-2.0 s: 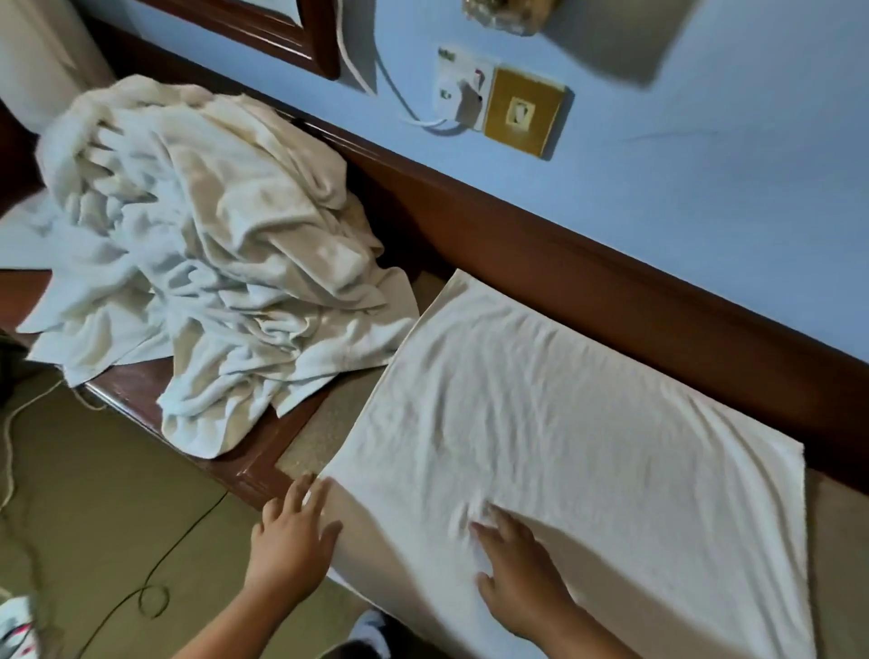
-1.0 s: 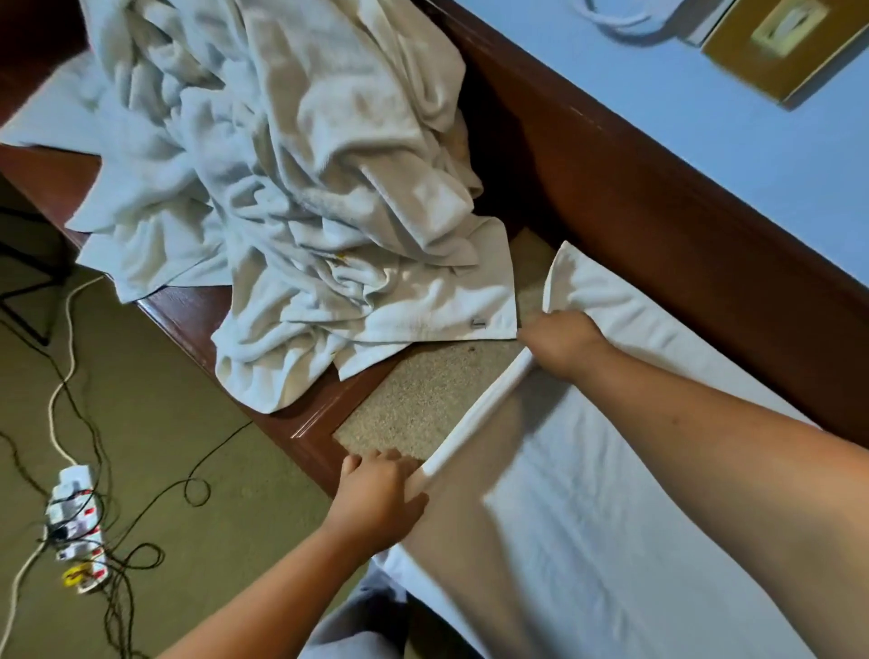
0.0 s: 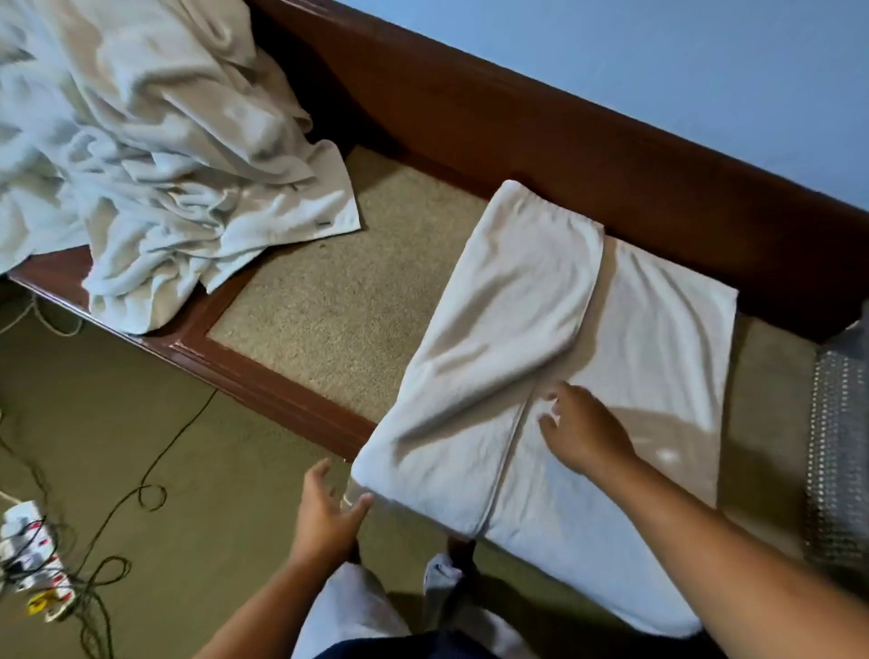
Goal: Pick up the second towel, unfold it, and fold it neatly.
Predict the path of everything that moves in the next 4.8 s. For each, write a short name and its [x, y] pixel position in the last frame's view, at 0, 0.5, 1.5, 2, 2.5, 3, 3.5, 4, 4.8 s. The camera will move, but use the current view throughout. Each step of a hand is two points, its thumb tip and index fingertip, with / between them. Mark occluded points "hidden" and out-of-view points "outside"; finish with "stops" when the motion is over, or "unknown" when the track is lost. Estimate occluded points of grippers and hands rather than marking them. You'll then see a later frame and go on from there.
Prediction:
white hotel towel with gold lettering: [557, 394] [546, 398] [548, 390] [548, 390] [548, 390] [548, 390] [548, 390] [548, 390] [538, 395]
left hand: [371, 498]/[333, 469] [349, 549]/[338, 559] [334, 549]/[322, 544] [370, 536]/[399, 489] [431, 413]/[441, 377] [516, 238]/[501, 197] [464, 378]/[465, 331] [390, 488]/[397, 434] [374, 520]/[355, 519]
right hand: [541, 416]/[545, 405] [432, 519]/[444, 534] [495, 588]/[506, 570] [503, 510]/[497, 462] [503, 400]/[527, 360] [545, 250]/[579, 232] [538, 374]/[565, 335] [581, 491]/[632, 467] [645, 563]/[671, 577]

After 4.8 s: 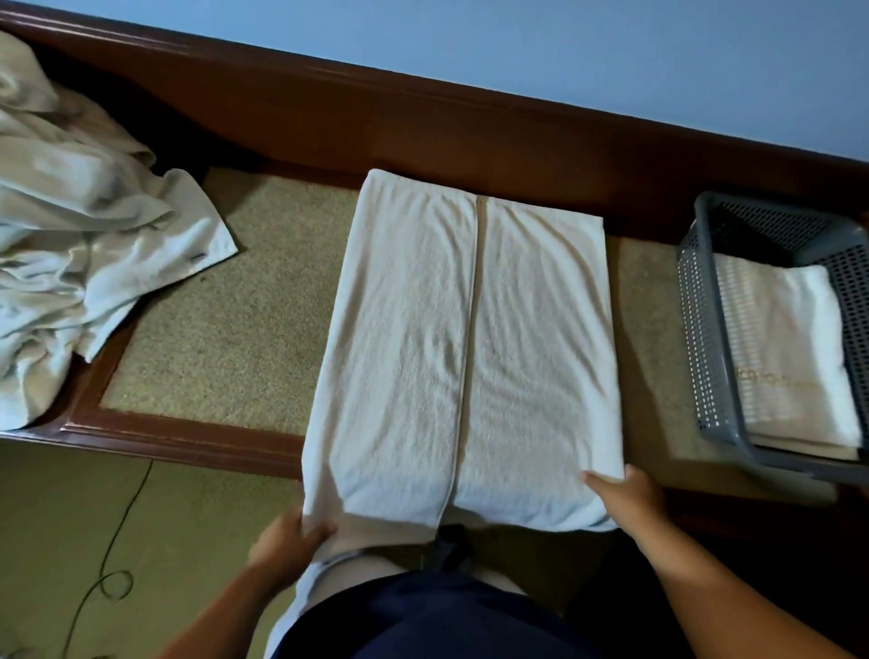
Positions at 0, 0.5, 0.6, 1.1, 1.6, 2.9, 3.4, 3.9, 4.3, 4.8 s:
white hotel towel with gold lettering: [468, 360] [475, 355] [473, 361] [425, 366] [421, 350] [419, 352] [420, 354] [414, 340] [412, 354] [414, 357]
left hand: [334, 523]/[315, 528] [288, 527]/[266, 530] [280, 527]/[257, 534] [288, 414]/[268, 430] [352, 449]/[317, 448] [402, 346]/[415, 312] [396, 275]/[384, 278] [353, 362]/[337, 384] [326, 431]/[320, 441] [307, 519]/[303, 519]
right hand: [581, 479]/[605, 484] [546, 486]/[573, 482] [526, 475]/[558, 462] [320, 484]/[337, 436] [404, 491]/[406, 455] [479, 206]/[472, 191] [406, 229]/[408, 198] [436, 431]/[447, 377] [429, 450]/[429, 396] [433, 503]/[427, 430]

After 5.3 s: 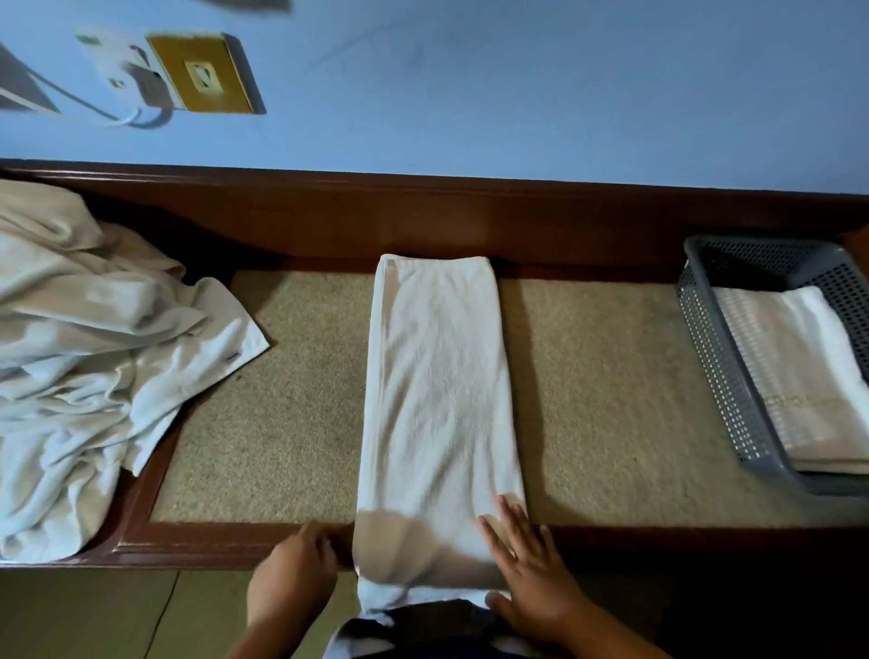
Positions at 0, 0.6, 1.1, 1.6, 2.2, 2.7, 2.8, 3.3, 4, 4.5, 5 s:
white hotel towel with gold lettering: [437, 421] [437, 421] [437, 421] [437, 421] [437, 421] [440, 427] [442, 430] [440, 427] [445, 385] [437, 394] [439, 404]
left hand: [328, 539]/[322, 548] [436, 500]/[422, 444] [437, 330]/[406, 304] [433, 343]/[414, 304] [394, 530]/[366, 465] [410, 583]/[382, 582] [411, 604]/[387, 597] [394, 495]/[350, 441] [351, 401]/[387, 380] [389, 283]/[393, 292] [370, 259]/[375, 276]
right hand: [483, 592]/[484, 515] [465, 478]/[472, 424] [455, 327]/[482, 301] [466, 327]/[480, 293] [490, 531]/[518, 461] [493, 591]/[509, 577] [496, 605]/[507, 586] [508, 485]/[531, 470] [573, 408]/[540, 363] [506, 286]/[508, 291] [487, 261]/[493, 275]

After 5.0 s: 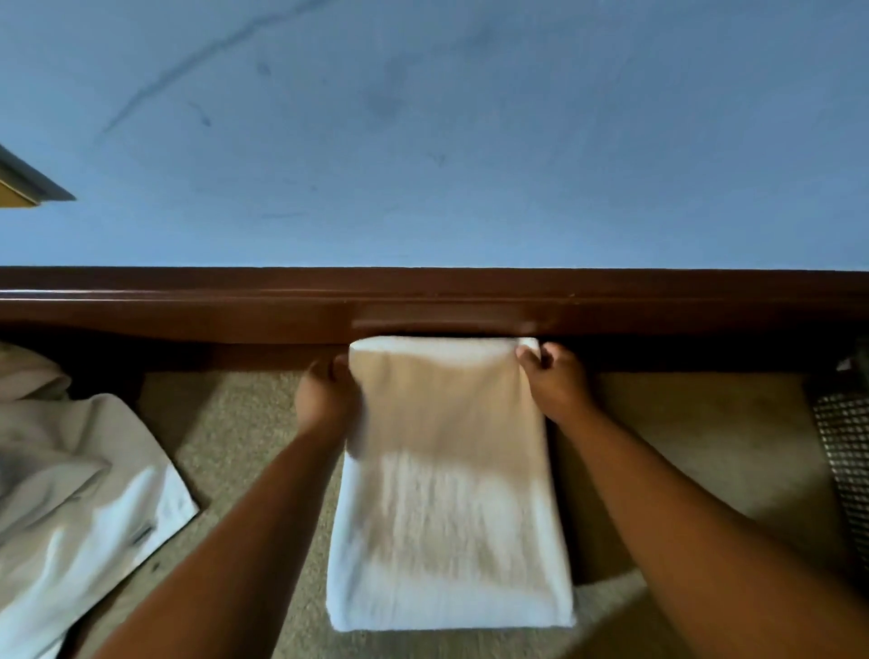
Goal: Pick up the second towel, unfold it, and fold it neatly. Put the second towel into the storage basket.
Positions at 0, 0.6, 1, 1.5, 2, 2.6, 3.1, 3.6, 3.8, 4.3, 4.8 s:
white hotel towel with gold lettering: [448, 478] [441, 458] [421, 536] [420, 537] [420, 563] outside outside hidden hidden outside outside
left hand: [341, 356]/[350, 376] [390, 419]/[377, 388] outside outside outside unknown
right hand: [520, 347]/[529, 361] [533, 374]/[533, 371] outside outside outside outside unknown

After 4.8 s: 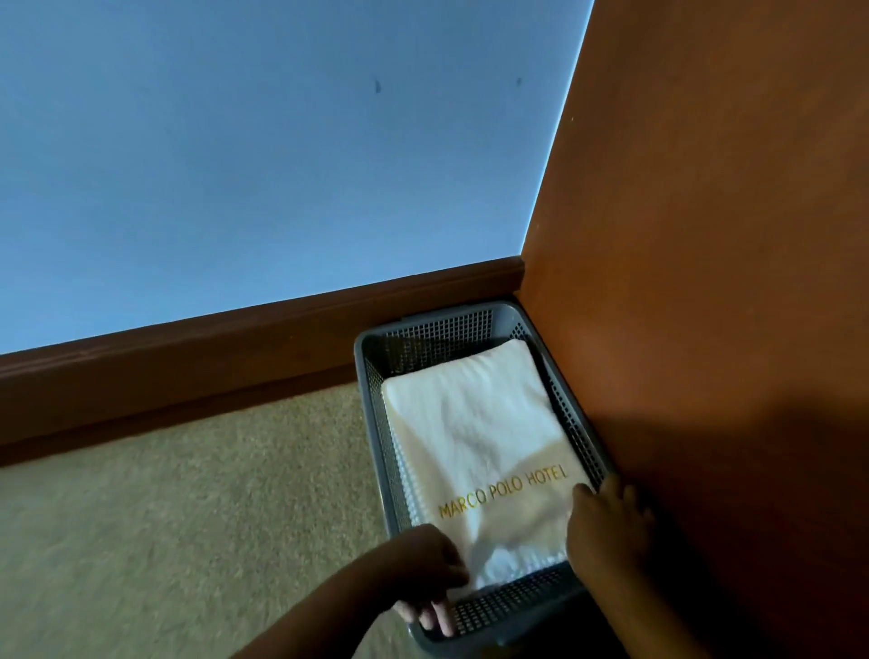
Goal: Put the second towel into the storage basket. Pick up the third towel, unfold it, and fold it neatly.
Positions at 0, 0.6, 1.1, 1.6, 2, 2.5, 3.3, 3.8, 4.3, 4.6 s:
left hand: [465, 568]/[460, 574] [461, 465]/[439, 400] [467, 512]/[443, 400] [455, 607]/[473, 558] outside/[162, 645] outside outside outside outside outside
right hand: [578, 508]/[573, 486] [485, 404]/[494, 366] [485, 413]/[501, 376] [563, 556]/[562, 485] [374, 581]/[372, 564] outside outside outside outside outside

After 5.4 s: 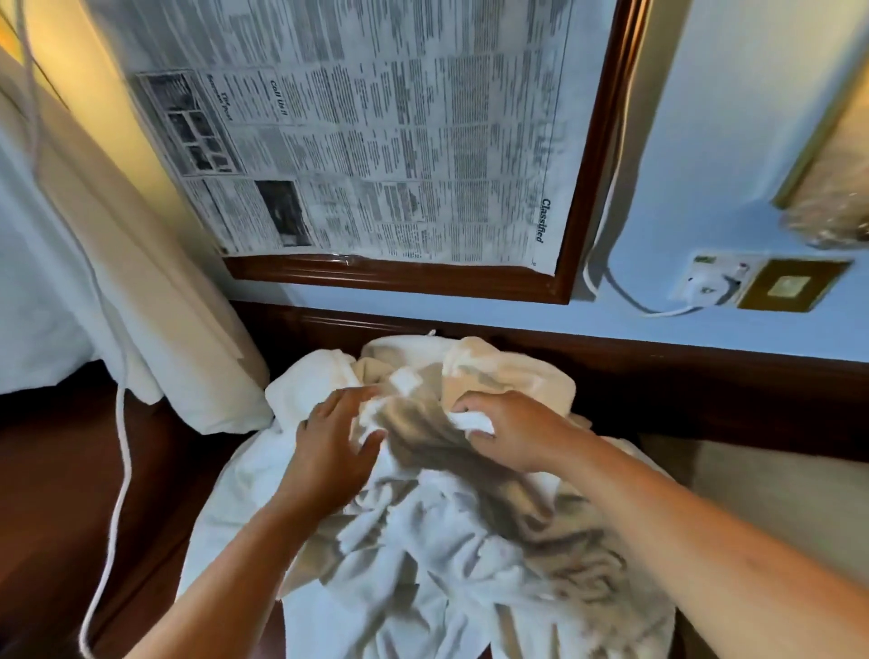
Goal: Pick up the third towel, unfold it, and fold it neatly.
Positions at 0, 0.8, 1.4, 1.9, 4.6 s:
white towel: [434, 421] [444, 355] outside hidden hidden
left hand: [383, 430]/[381, 392] [333, 258]/[330, 254] outside unknown
right hand: [468, 431]/[452, 407] [618, 203]/[585, 210] unknown

